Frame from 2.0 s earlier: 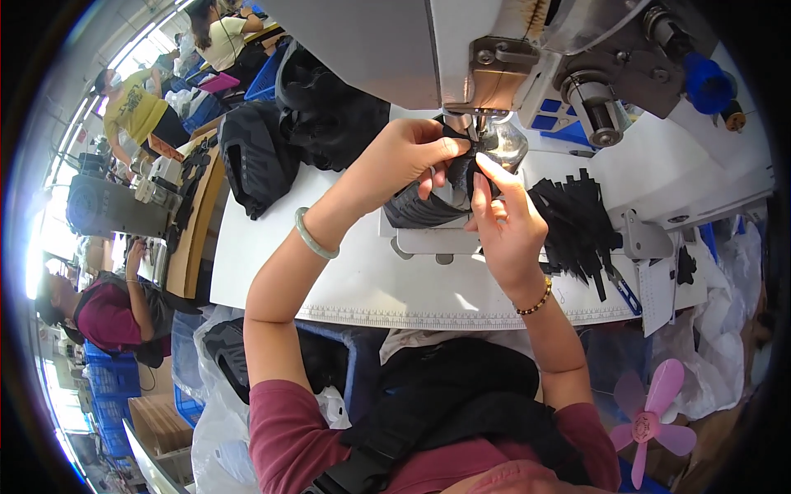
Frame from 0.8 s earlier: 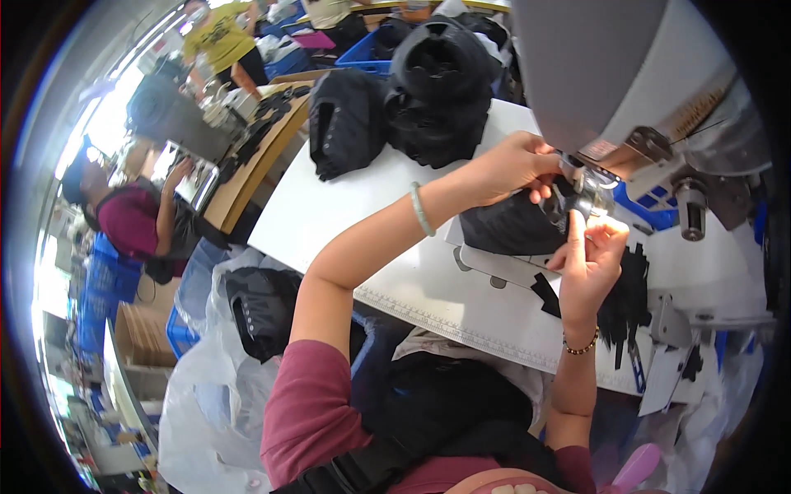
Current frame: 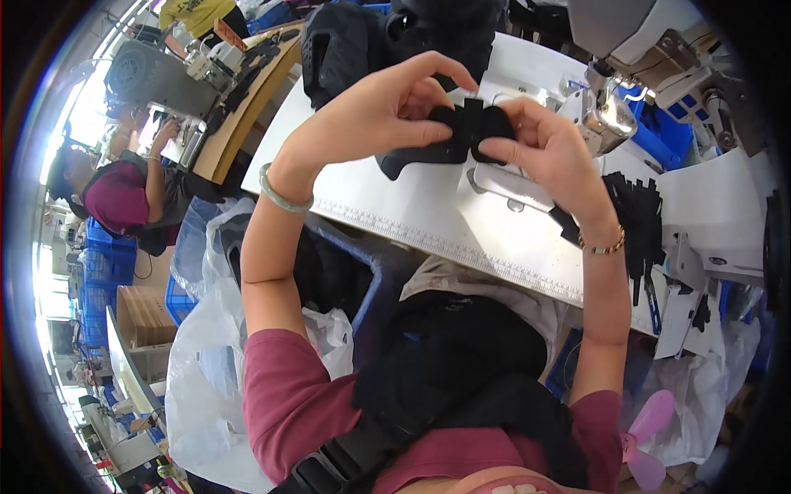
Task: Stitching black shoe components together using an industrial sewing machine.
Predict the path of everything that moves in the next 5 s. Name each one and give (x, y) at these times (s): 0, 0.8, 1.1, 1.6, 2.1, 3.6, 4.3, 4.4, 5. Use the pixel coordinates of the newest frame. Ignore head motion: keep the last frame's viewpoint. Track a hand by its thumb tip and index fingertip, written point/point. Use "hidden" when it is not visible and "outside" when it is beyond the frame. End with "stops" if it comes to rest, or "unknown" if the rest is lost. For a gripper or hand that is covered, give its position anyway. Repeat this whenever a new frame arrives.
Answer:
black shoe upper: (439, 142) (445, 153) (455, 163) (495, 264) (482, 284) stops
black webbing strip: (473, 121) (472, 160) (488, 150) (487, 197) (489, 218) (479, 214) (472, 219) stops
blue thread snips: (653, 306) (653, 306) (653, 306) (653, 306) (658, 305) (510, 222) stops
left hand: (446, 138)/(475, 95) (452, 130)/(460, 101) (452, 150)/(467, 125) (490, 214)/(482, 208) (486, 229)/(491, 211) (484, 226)/(483, 219) (475, 230)/(480, 224) stops
right hand: (484, 153)/(483, 127) (491, 199)/(477, 184) (514, 180)/(520, 119) (608, 261)/(613, 245) (650, 308)/(655, 299) (517, 232)/(515, 219) (517, 235)/(515, 220) (515, 237)/(514, 222) (511, 237)/(509, 221)

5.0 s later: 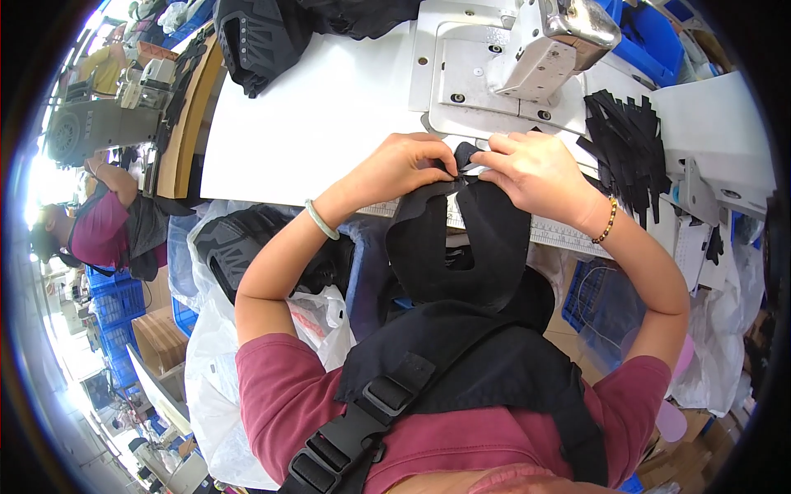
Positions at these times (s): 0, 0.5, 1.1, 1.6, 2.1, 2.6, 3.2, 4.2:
black shoe upper: (465, 235) (466, 236) (464, 240) (455, 225) (362, 187) (548, 85) (538, 57) (531, 59)
black webbing strip: (440, 164) (440, 163) (440, 162) (420, 146) (435, 110) (463, 45) hidden (501, 9)
blue thread snips: (480, 169) (481, 169) (474, 172) (513, 172) (549, 192) (590, 204) (629, 217) (629, 217)
left hand: (445, 178)/(451, 170) (441, 178)/(447, 174) (441, 178)/(446, 172) (436, 160)/(434, 156) (345, 75)/(358, 58) (493, 48)/(479, 22) outside outside
right hand: (489, 180)/(483, 162) (492, 180)/(492, 165) (487, 182)/(492, 170) (505, 172)/(494, 152) (538, 195)/(551, 176) (578, 105)/(566, 68) (567, 66)/(574, 84) (566, 84)/(572, 93)

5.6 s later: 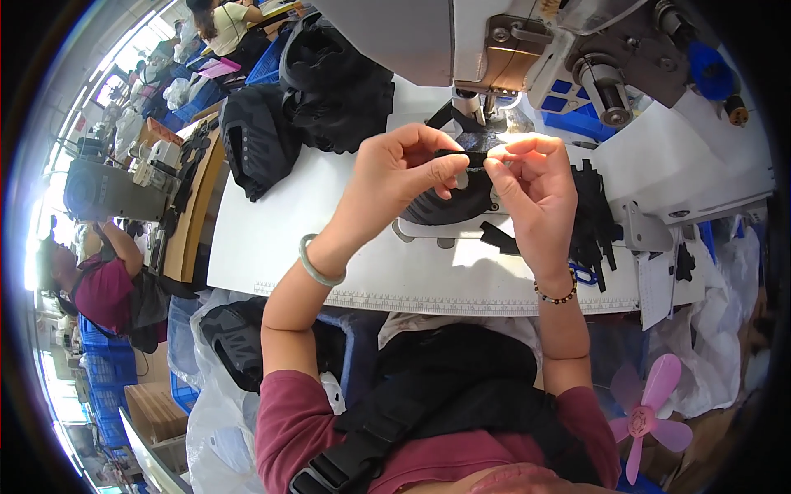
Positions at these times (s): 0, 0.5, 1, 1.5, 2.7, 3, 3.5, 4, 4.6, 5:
black shoe upper: (447, 198) (447, 198) (440, 183) (444, 180) (447, 174) (437, 163) (428, 190) (319, 260) (303, 252) (311, 240)
black webbing strip: (470, 159) (474, 133) (483, 138) (483, 140) hidden hidden hidden (396, 209) (363, 230) (362, 226)
left hand: (462, 160)/(455, 147) (461, 129)/(458, 133) (472, 129)/(472, 139) (469, 132)/(472, 140) (466, 124)/(471, 133) (451, 104)/(464, 112) (481, 108)/(484, 127) (366, 230)/(358, 198) (334, 204)/(332, 161) (340, 207)/(334, 172)
right hand: (492, 166)/(509, 150) (497, 155)/(513, 172) (488, 172)/(502, 152) (481, 177)/(493, 147) (482, 170)/(491, 144) (483, 153)/(507, 151) (499, 151)/(520, 153) (410, 242)/(405, 197) (394, 238)/(373, 232) (389, 247)/(374, 232)

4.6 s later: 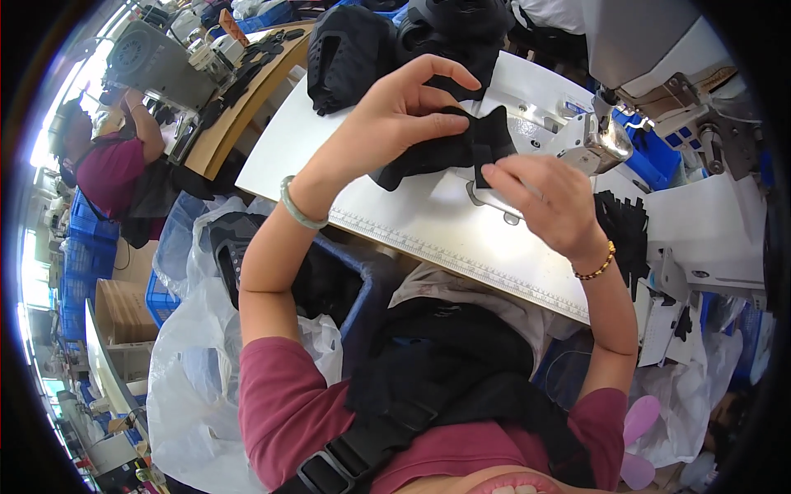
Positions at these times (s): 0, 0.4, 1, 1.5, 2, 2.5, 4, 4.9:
black shoe upper: (441, 151) (451, 146) (393, 176) (336, 83) (350, 56) stops
black shoe upper: (455, 19) (455, 19) (455, 19) (455, 19) (455, 19) outside (513, 149) (549, 154)
left hand: (460, 128)/(474, 89) (467, 133)/(470, 100) (360, 152)/(370, 142) (295, 72)/(299, 69) outside (489, 0)/outside (536, 112)/(525, 129) (578, 106)/(572, 121)
right hand: (507, 182)/(497, 167) (495, 189)/(496, 167) (407, 265)/(396, 252) (325, 154)/(330, 145) (381, 183)/(374, 169) (464, 237)/(451, 215) (548, 165)/(543, 174) (588, 158)/(584, 164)

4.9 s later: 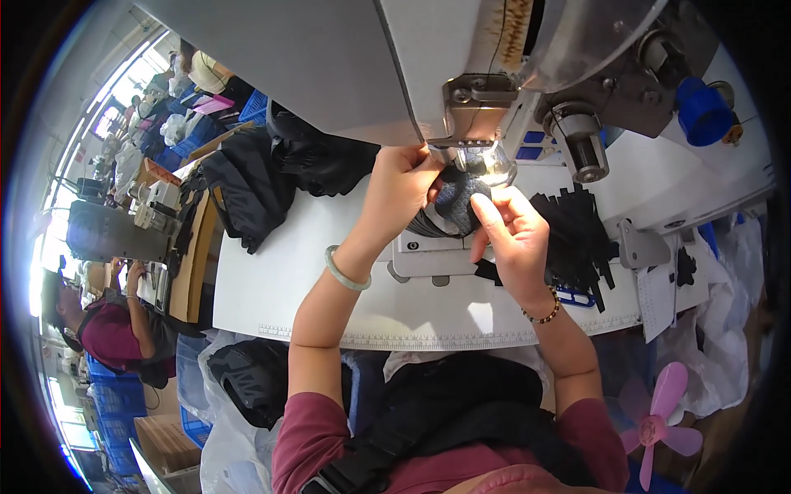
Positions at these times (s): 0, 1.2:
black shoe upper: (447, 207) (426, 189)
left hand: (446, 150)/(446, 170) (482, 298)/(488, 285)
right hand: (475, 205)/(476, 211) (531, 282)/(533, 277)

